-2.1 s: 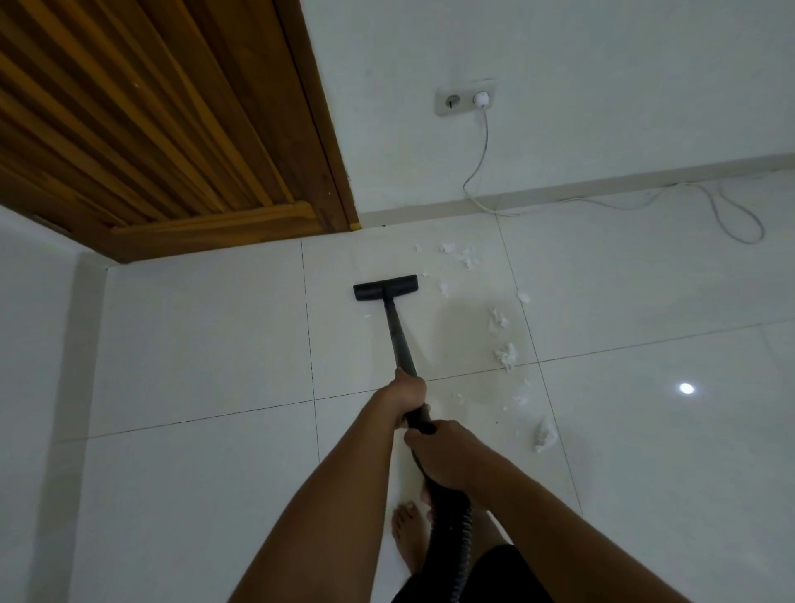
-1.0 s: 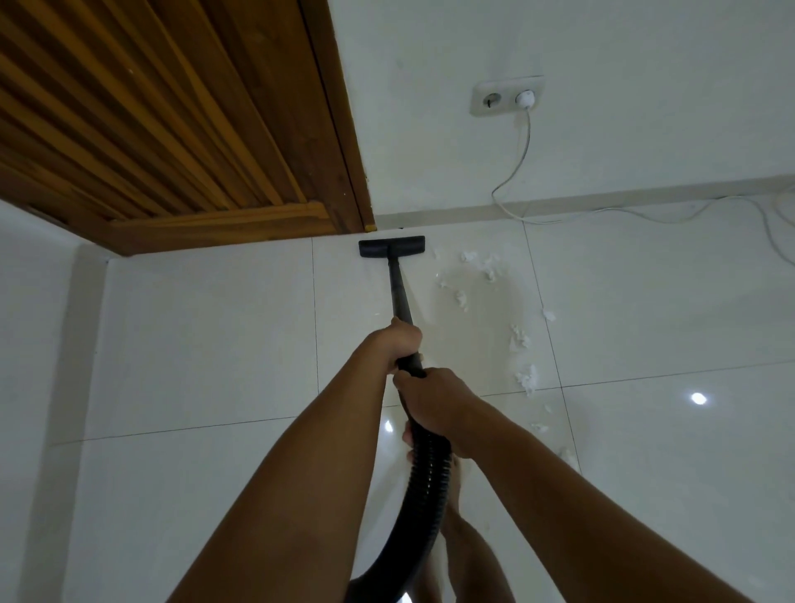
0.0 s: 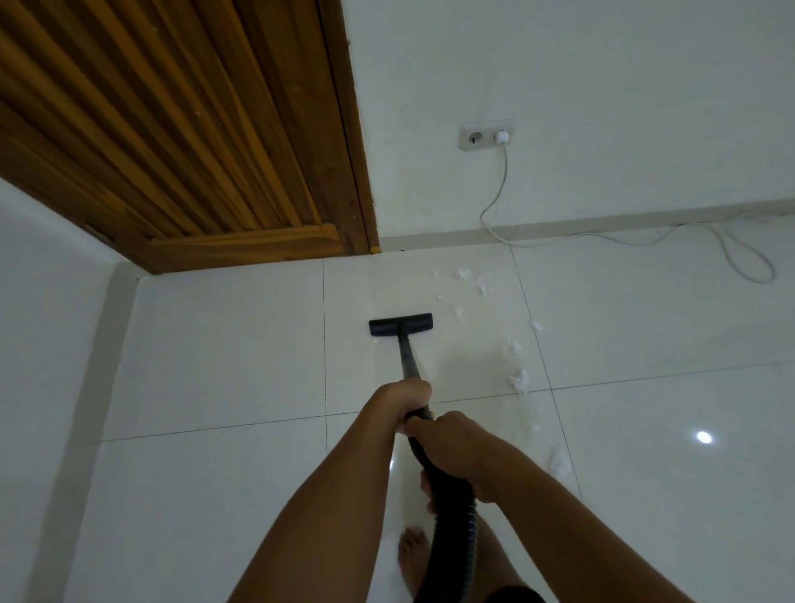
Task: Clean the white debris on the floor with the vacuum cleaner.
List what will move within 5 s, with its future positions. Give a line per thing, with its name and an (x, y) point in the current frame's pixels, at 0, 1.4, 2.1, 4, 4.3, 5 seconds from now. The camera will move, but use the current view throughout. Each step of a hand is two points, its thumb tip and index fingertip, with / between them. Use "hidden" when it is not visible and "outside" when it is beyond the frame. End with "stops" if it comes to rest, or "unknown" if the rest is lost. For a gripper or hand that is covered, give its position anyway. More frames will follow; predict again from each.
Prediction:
black vacuum wand with floor nozzle and hose: (409, 366) outside outside hidden outside outside
left hand: (416, 396)/(422, 412) outside outside unknown
right hand: (413, 433)/(416, 452) outside outside unknown

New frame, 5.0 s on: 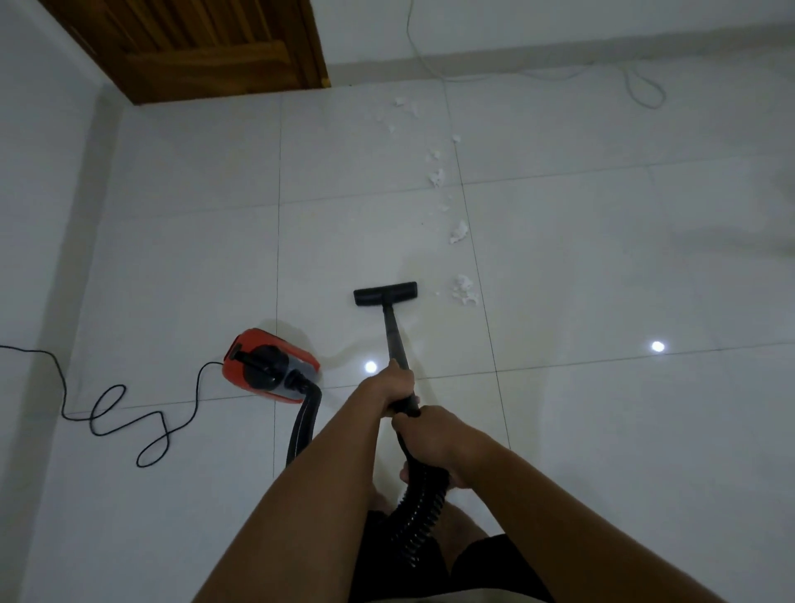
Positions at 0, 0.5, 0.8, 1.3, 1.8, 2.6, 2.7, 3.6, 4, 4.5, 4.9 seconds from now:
black vacuum wand with floor nozzle and hose: (396, 348) (393, 342) (388, 328) (378, 298) (366, 258) (382, 214) (384, 213) (386, 195) (382, 163) (369, 108) (364, 91)
red and black vacuum canister: (270, 366) (270, 366) (270, 366) (268, 353) (261, 339) (272, 299) (272, 295) (280, 241) (275, 212) (254, 151) (256, 138)
left hand: (406, 374)/(394, 358) (407, 368)/(392, 351) (402, 355)/(386, 340) (391, 330)/(377, 315) (382, 287)/(374, 290) (395, 248)/(383, 238) (397, 243)/(383, 234) (397, 227)/(385, 221) (395, 193)/(382, 190) (381, 144)/(370, 143) (374, 121)/(366, 122)
right hand: (398, 423)/(400, 439) (395, 416)/(394, 435) (383, 404)/(387, 420) (373, 364)/(373, 373) (361, 297)/(360, 317) (378, 253)/(381, 274) (381, 251)/(384, 260) (386, 230)/(384, 232) (381, 188)/(380, 198) (366, 123)/(363, 133) (360, 98)/(360, 113)

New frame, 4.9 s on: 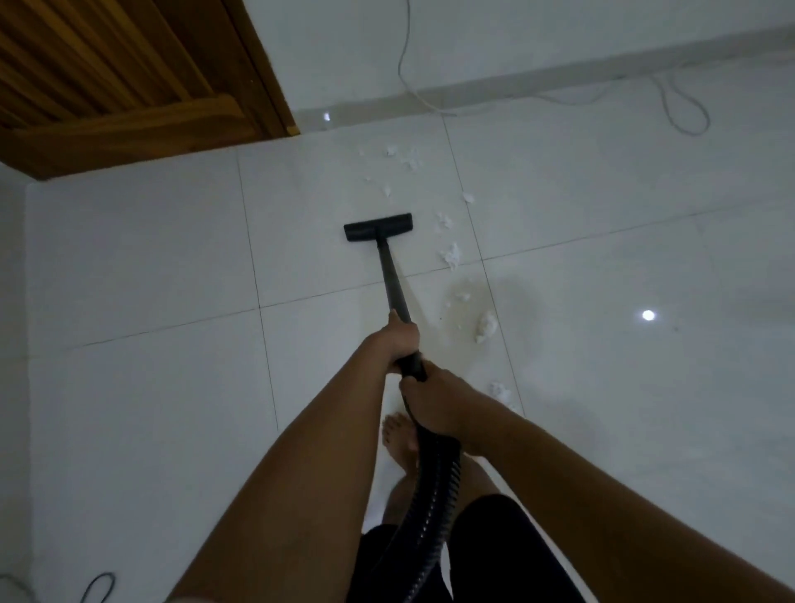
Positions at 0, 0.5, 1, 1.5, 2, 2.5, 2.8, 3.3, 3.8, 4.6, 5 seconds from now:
black vacuum wand with floor nozzle and hose: (396, 300) (389, 276) (390, 257) (386, 230) (379, 209) (372, 188) (363, 171) (347, 143) (340, 152) (346, 103) (339, 80)
red and black vacuum canister: (262, 550) (258, 502) (255, 457) hidden hidden hidden hidden hidden hidden hidden hidden
left hand: (410, 325)/(391, 306) (400, 305)/(388, 290) (404, 287)/(395, 277) (398, 262)/(382, 249) (391, 242)/(375, 229) (384, 222)/(369, 211) (376, 208)/(364, 208) (365, 191)/(366, 203) (355, 195)/(355, 200) (359, 146)/(357, 153) (351, 124)/(353, 133)
right hand: (410, 375)/(406, 376) (396, 346)/(384, 333) (405, 324)/(399, 309) (407, 293)/(398, 282) (400, 273)/(390, 265) (391, 247)/(382, 241) (364, 211)/(354, 216) (333, 170)/(328, 171) (340, 195)/(330, 201) (353, 133)/(346, 138) (343, 103)/(336, 112)

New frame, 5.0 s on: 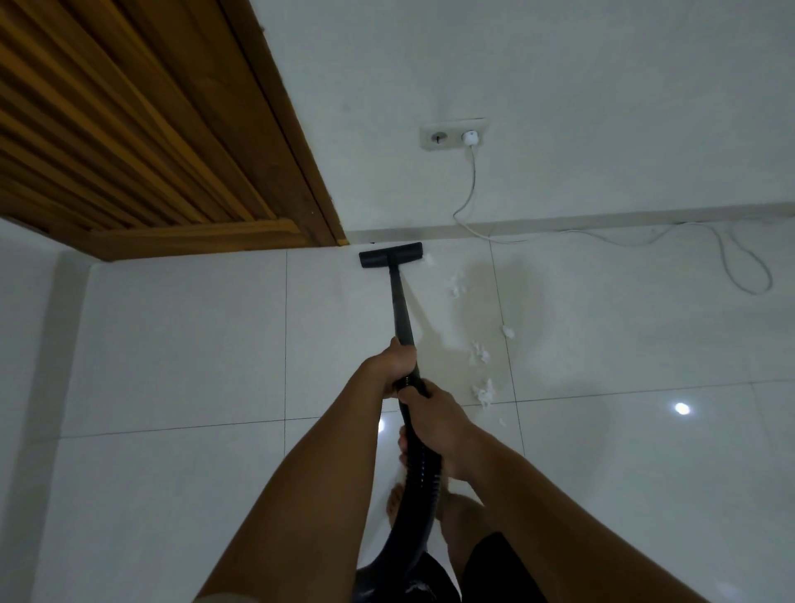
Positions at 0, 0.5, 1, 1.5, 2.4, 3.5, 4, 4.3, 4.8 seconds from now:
black vacuum wand with floor nozzle and hose: (402, 327) (396, 370) (412, 509) outside outside outside outside outside outside
left hand: (408, 355)/(407, 348) (400, 402)/(409, 409) (419, 532)/(428, 545) outside outside outside outside outside outside
right hand: (407, 394)/(398, 388) (391, 447)/(382, 445) outside outside outside outside outside outside outside

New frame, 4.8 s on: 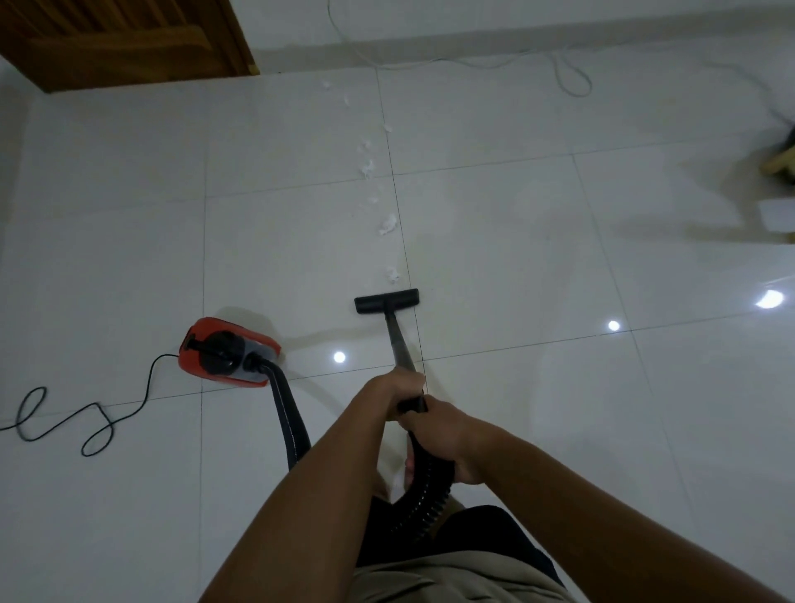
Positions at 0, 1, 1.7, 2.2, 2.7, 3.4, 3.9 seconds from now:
black vacuum wand with floor nozzle and hose: (401, 354) (406, 335) (396, 291) (390, 282) (384, 281) (387, 280) (386, 271)
left hand: (417, 385)/(415, 392) (421, 365)/(405, 352) (411, 319)/(394, 309) (402, 308)/(386, 299) (393, 307)/(379, 298) (397, 305)/(381, 295) (399, 299)/(382, 287)
right hand: (402, 420)/(399, 413) (395, 406)/(408, 381) (394, 350)/(405, 330) (391, 337)/(398, 322) (393, 335)/(397, 315) (385, 344)/(394, 327) (388, 337)/(394, 322)

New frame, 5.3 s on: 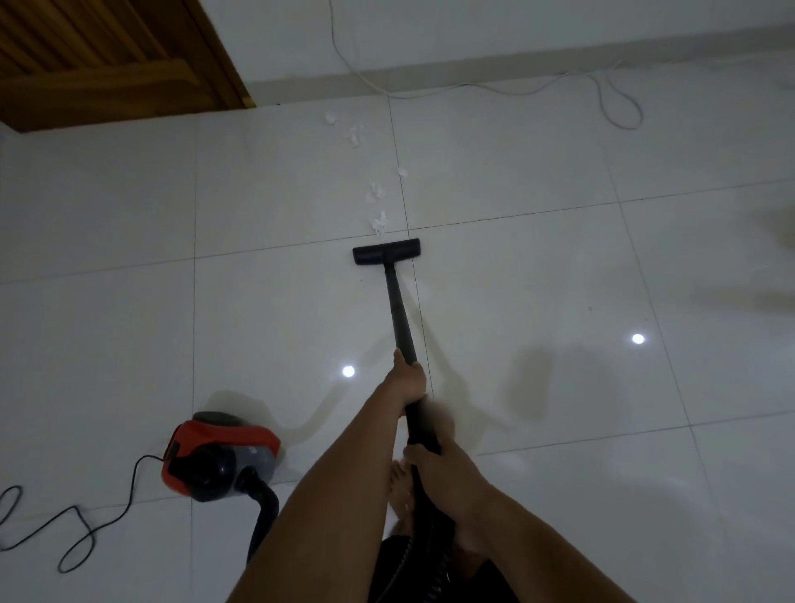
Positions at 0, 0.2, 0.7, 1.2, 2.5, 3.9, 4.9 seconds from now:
black vacuum wand with floor nozzle and hose: (402, 336) (407, 330) (397, 305) (402, 327) (400, 312) (384, 207) (412, 209)
red and black vacuum canister: (219, 456) (214, 450) (214, 450) (214, 450) (214, 450) (224, 372) (206, 396)
left hand: (420, 365)/(398, 347) (425, 365)/(400, 345) (415, 353)/(392, 324) (424, 365)/(402, 343) (414, 347)/(391, 324) (398, 248)/(380, 234) (411, 262)/(417, 265)
right hand: (409, 458)/(404, 439) (416, 433)/(409, 408) (403, 399)/(397, 384) (414, 423)/(409, 408) (408, 403)/(398, 392) (381, 281)/(379, 275) (399, 247)/(391, 266)

